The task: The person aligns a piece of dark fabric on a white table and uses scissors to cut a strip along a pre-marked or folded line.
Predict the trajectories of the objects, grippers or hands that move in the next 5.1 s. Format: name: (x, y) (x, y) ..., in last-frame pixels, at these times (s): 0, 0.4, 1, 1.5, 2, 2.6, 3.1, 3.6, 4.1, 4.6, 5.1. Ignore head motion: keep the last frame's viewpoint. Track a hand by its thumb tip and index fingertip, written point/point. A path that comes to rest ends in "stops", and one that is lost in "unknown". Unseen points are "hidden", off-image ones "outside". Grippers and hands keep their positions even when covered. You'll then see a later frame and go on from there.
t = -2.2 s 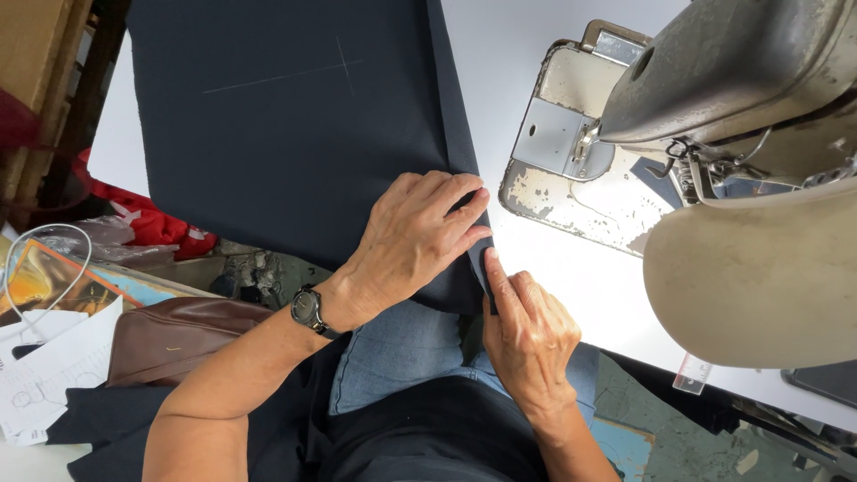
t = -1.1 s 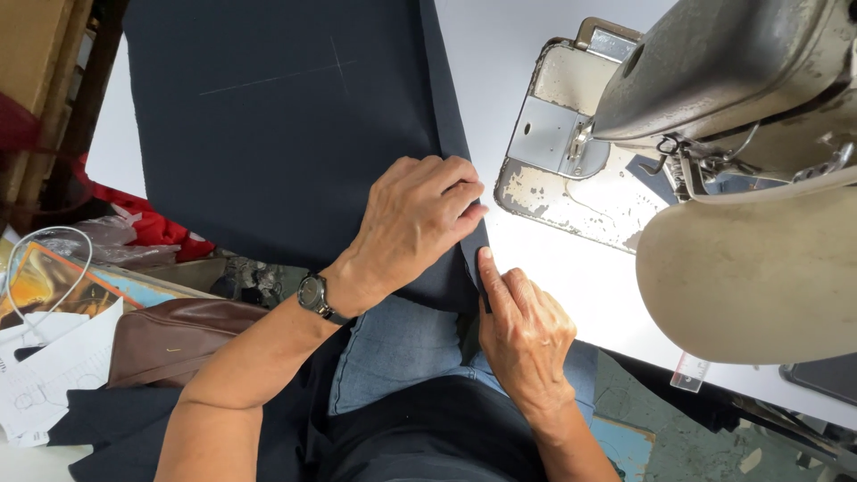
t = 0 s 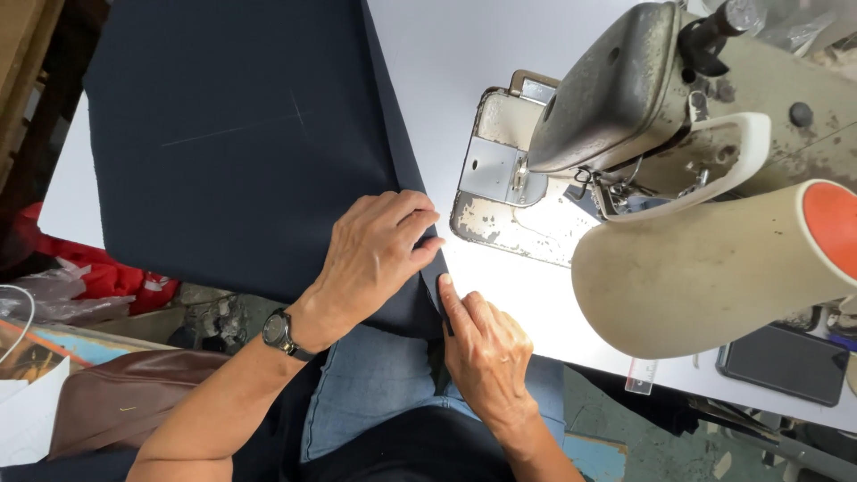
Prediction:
dark navy fabric piece with chalk marks: (254, 154) (239, 130) (250, 170) (249, 172) (257, 167) (257, 167) (256, 164) (261, 164) stops
left hand: (438, 233)/(430, 222) (423, 180)/(416, 194) (437, 245)/(437, 241) (441, 247)/(443, 240) (449, 258)/(448, 242) (450, 257)/(448, 242) (450, 258)/(451, 243) (452, 257)/(450, 240) (461, 271)/(456, 241) (459, 263)/(450, 234) (458, 264)/(451, 235)
right hand: (461, 302)/(444, 277) (454, 281)/(443, 247) (472, 298)/(467, 279) (461, 299)/(450, 295) (467, 297)/(461, 292) (468, 301)/(464, 291) (470, 300)/(465, 291) (468, 303)/(462, 298) (464, 309)/(466, 301) (467, 305)/(468, 299) (469, 304)/(465, 298)

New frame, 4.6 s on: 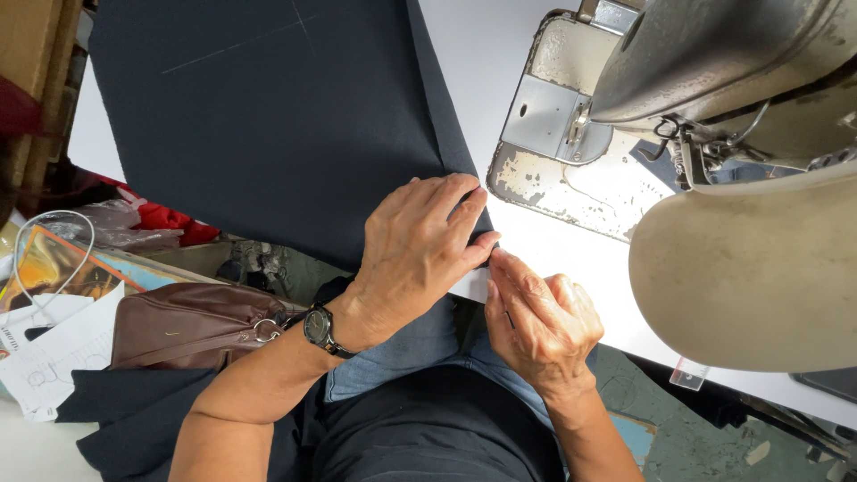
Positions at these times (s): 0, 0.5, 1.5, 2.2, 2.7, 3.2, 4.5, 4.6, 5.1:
dark navy fabric piece with chalk marks: (274, 104) (273, 105) (271, 111) (300, 150) (391, 150) (402, 213) (336, 272) (339, 275) (401, 295)
left hand: (490, 227)/(483, 194) (490, 228)/(483, 195) (493, 242)/(480, 185) (478, 259)/(484, 243) (486, 242)/(470, 191) (412, 173)/(399, 144) (361, 89)/(350, 113) (350, 94)/(360, 123) (410, 187)/(420, 188)
right hand: (494, 276)/(495, 270) (496, 276)/(493, 268) (500, 280)/(495, 269) (523, 287)/(520, 287) unknown

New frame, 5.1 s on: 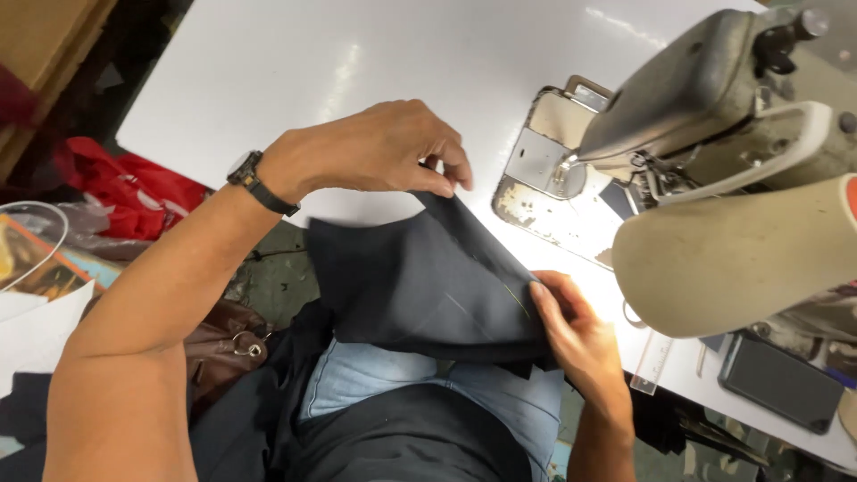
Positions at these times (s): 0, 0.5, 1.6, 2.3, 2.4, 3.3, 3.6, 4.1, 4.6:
dark navy fabric piece with chalk marks: (422, 288) (411, 272) (449, 264) (453, 265) (454, 263) (451, 254) (451, 254) (451, 251) (457, 250)
left hand: (453, 188)/(457, 192) (463, 160)/(471, 163) (496, 157)/(491, 177) (488, 186)/(496, 190) (496, 185)/(497, 189) (504, 169)/(503, 180) (505, 165)/(501, 178) (503, 160)/(492, 185) (506, 157)/(497, 178)
right hand: (537, 293)/(532, 282) (496, 234)/(498, 232) (558, 255)/(553, 243) (560, 274)/(536, 248) (559, 274)/(538, 248) (559, 290)/(542, 253) stops

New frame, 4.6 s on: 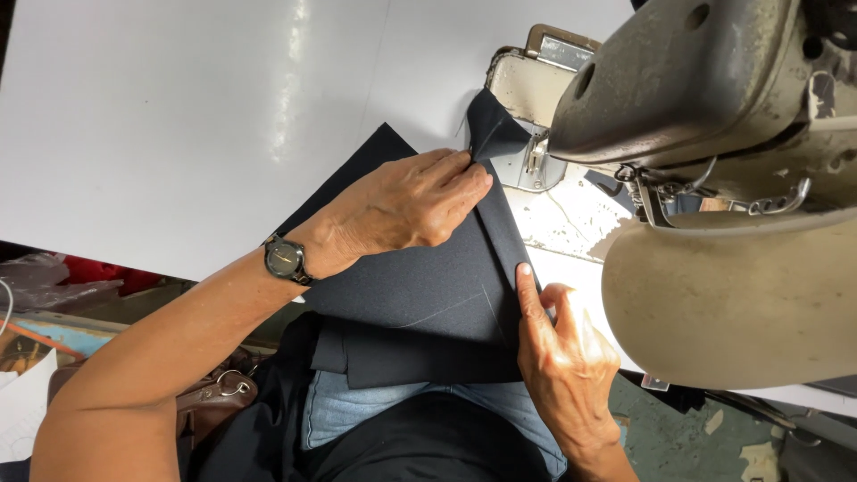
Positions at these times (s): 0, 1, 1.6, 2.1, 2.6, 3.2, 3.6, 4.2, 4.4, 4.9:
dark navy fabric piece with chalk marks: (418, 284) (412, 308) (410, 314) (402, 301) (406, 291) (407, 288) (408, 280) (409, 284) (408, 282) (412, 270)
left hand: (456, 165)/(451, 189) (501, 262)/(490, 212) (487, 259)/(496, 213) (469, 257)/(481, 213) (468, 241)/(488, 211) (467, 244)/(483, 210) (468, 240)/(486, 201) (469, 237)/(484, 198) (472, 214)/(480, 181) (496, 173)/(478, 152)
right hand: (549, 302)/(525, 265) (497, 330)/(521, 305) (498, 273)/(496, 246) (496, 249)/(494, 219) (494, 239)/(490, 210) (497, 240)/(490, 212) (501, 235)/(502, 207) stops

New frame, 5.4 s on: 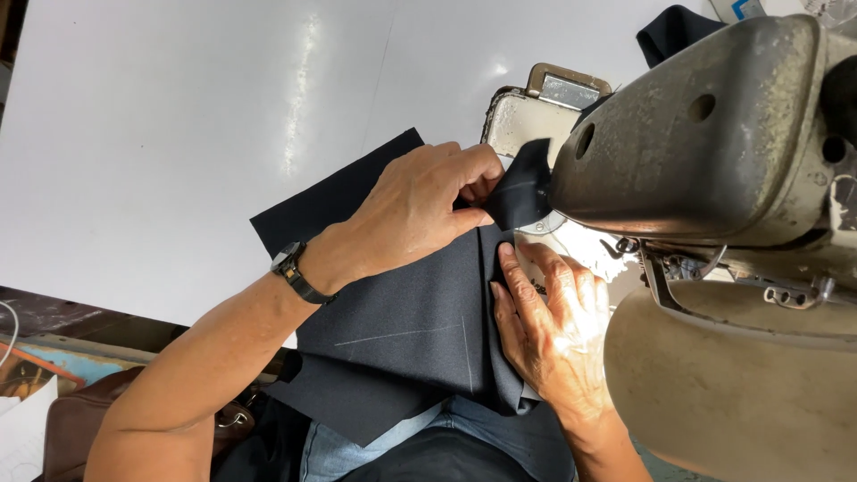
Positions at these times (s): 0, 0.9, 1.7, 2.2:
dark navy fabric piece with chalk marks: (402, 308) (400, 314) (359, 342) (334, 296)
left hand: (489, 218)/(486, 191) (487, 207)/(510, 142) (430, 208)/(443, 214) unknown
right hand: (499, 282)/(505, 246) (498, 280)/(502, 249) (465, 378)/(491, 281) (471, 320)/(487, 256)

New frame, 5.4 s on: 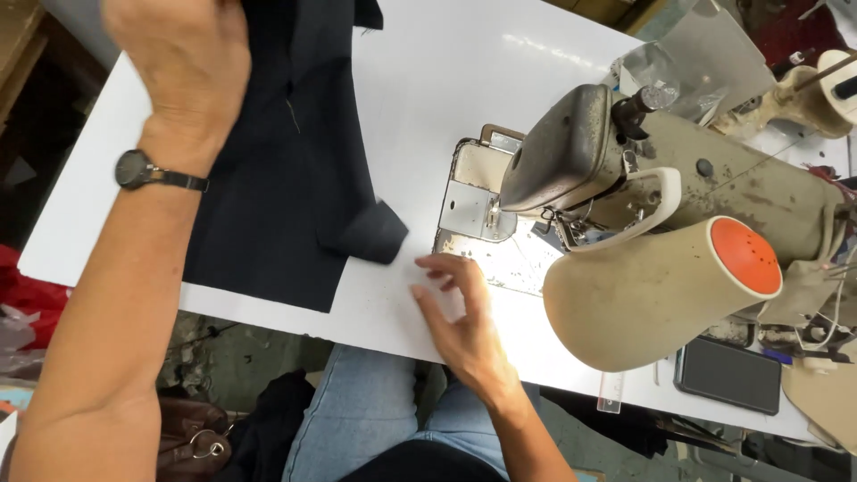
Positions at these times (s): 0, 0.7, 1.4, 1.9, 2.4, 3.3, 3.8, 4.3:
dark navy fabric piece with chalk marks: hidden (263, 132) (290, 175) (281, 191) (314, 195) (321, 223) (333, 196) (316, 224)
right hand: (412, 295)/(417, 266) (377, 266)/(373, 246) (399, 265)/(409, 257) (424, 287)/(438, 247) (448, 318)/(457, 289) (379, 352)/(391, 295) (381, 353)/(391, 295) (402, 368)/(416, 302)

